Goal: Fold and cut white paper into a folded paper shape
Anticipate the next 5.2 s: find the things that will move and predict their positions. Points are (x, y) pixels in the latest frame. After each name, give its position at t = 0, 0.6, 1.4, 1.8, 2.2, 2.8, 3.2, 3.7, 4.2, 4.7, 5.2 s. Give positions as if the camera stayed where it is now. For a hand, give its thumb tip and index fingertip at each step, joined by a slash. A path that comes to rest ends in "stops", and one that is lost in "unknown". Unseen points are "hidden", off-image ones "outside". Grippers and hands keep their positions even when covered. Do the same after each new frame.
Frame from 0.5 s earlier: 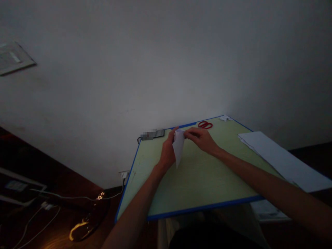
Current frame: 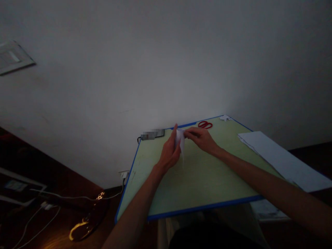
small folded white paper: (181, 141) (180, 139) (184, 144) stops
left hand: (181, 141)/(177, 126) (180, 136)/(179, 132) (182, 137)/(180, 134) (180, 135)/(179, 132) (180, 135)/(180, 133) stops

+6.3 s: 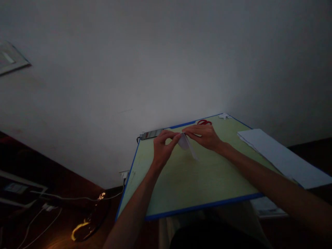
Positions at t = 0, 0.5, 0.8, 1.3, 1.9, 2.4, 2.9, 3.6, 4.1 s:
small folded white paper: (185, 143) (185, 141) (184, 141) (185, 139) (186, 140) (185, 140) (183, 140) (180, 125) (181, 126)
left hand: (181, 136)/(181, 135) (180, 135)/(181, 135) (178, 134)/(179, 133) (185, 139)/(184, 134) (185, 142)/(182, 138) (184, 139)/(182, 134) (183, 139)/(181, 134) (166, 131)/(167, 126) (174, 132)/(174, 133)
right hand: (187, 135)/(181, 134) (188, 132)/(182, 131) (187, 132)/(182, 131) (187, 130)/(184, 130) (187, 129)/(185, 129) (188, 128)/(186, 127) (187, 128)/(187, 127) (187, 130)/(188, 131) (183, 136)/(181, 136)

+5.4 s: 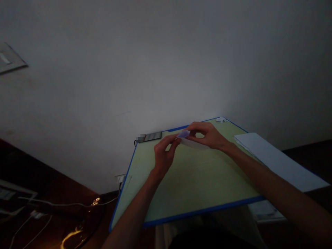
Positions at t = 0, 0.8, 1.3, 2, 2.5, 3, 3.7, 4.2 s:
right hand: (187, 138)/(183, 134) (187, 139)/(183, 135) (188, 140)/(183, 135) (191, 139)/(184, 136) (187, 140)/(184, 137) (186, 142)/(184, 141) (186, 141)/(181, 135) (186, 139)/(184, 138)

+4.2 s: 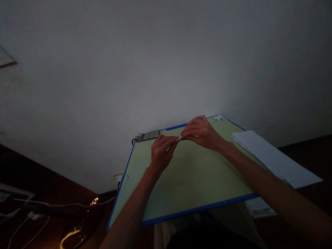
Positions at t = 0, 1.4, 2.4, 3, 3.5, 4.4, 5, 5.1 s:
small folded white paper: (181, 138) (187, 141) (187, 143) (185, 141) (185, 140) (184, 133) stops
left hand: (178, 141)/(180, 140) (175, 138)/(177, 141) (178, 139)/(178, 138) (176, 137)/(172, 143) (175, 136)/(172, 146) (177, 138)/(177, 142) (178, 138)/(178, 144) (179, 138)/(178, 145)
right hand: (183, 137)/(181, 136) (184, 136)/(182, 135) (184, 138)/(182, 138) (184, 141)/(185, 142) (183, 139)/(181, 140) (184, 141)/(183, 141) (186, 138)/(185, 140) (186, 137)/(186, 140)

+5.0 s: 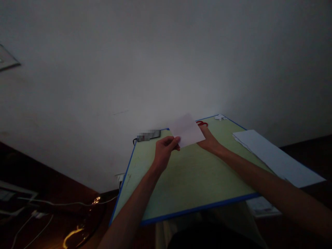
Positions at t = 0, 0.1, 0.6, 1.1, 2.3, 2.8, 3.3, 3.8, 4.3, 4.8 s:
small folded white paper: (186, 131) (186, 131) (176, 128) (178, 129) (182, 133) (182, 134) (185, 135) (181, 137) (176, 132) (176, 137)
left hand: (179, 137)/(179, 143) (180, 138)/(179, 144) (174, 139)/(174, 137) (171, 134)/(176, 137) (177, 136)/(176, 136) (177, 137)/(176, 141) unknown
right hand: (187, 137)/(186, 139) (187, 137)/(187, 139) (182, 136)/(180, 125) (183, 132)/(185, 130) (181, 135)/(181, 134) (180, 136)/(182, 137) (181, 141)/(180, 132) (185, 139)/(185, 136) (188, 128)/(185, 128) (180, 138)/(179, 137)

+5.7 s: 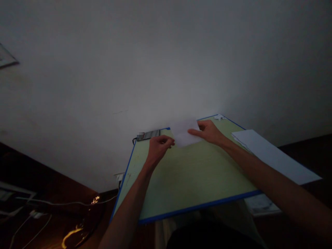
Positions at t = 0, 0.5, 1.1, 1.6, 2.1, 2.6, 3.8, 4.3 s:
small folded white paper: (185, 132) (181, 128) (182, 141) (182, 147) (184, 151) (184, 151) (181, 156) (183, 156)
left hand: (171, 140)/(173, 143) (177, 137)/(175, 141) (178, 139)/(177, 141) (178, 154)/(183, 154) (185, 168)/(185, 160) (185, 168)/(184, 159) (177, 161)/(179, 154) (177, 160)/(179, 155)
right hand: (188, 132)/(188, 131) (190, 125)/(191, 114) (183, 135)/(184, 136) (191, 147)/(188, 149) (193, 169)/(184, 164) (192, 168)/(184, 163) (182, 153)/(176, 151) (180, 150)/(177, 152)

